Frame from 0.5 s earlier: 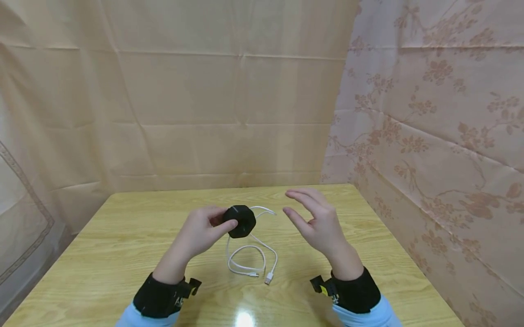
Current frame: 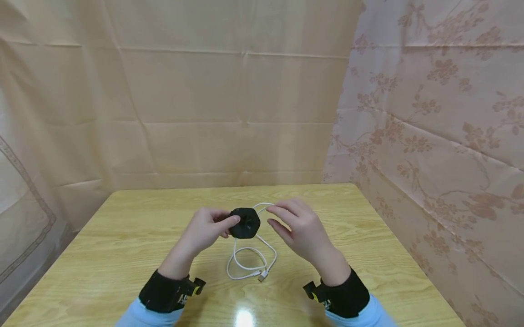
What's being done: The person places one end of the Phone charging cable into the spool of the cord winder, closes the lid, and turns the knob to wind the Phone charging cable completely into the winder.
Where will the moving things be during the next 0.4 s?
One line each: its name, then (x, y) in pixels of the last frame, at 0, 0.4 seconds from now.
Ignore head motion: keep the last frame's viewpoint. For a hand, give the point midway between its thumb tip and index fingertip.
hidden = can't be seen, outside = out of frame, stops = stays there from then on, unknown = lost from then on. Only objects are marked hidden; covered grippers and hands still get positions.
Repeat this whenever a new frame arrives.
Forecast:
right hand: (268, 215) (256, 231)

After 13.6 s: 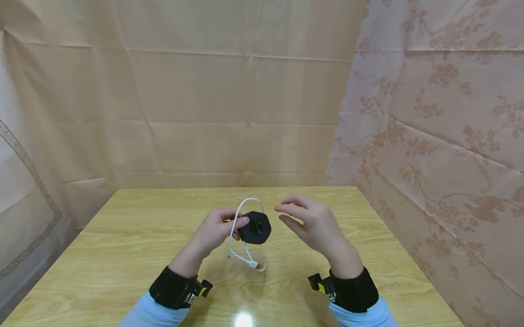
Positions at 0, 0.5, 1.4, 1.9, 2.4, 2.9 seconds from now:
black cord winder: hidden (255, 233) (257, 241) (259, 230) (259, 223) (258, 217)
white phone charging cable: hidden (243, 243) (247, 251) (246, 243) (244, 232) (247, 224)

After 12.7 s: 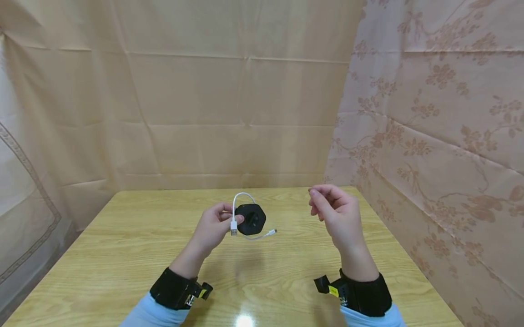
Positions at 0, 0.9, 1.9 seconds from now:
black cord winder: (250, 219) (253, 223) (256, 228)
white phone charging cable: (235, 209) (239, 211) (243, 215)
left hand: (241, 217) (245, 220) (251, 223)
right hand: (311, 193) (272, 216) (258, 230)

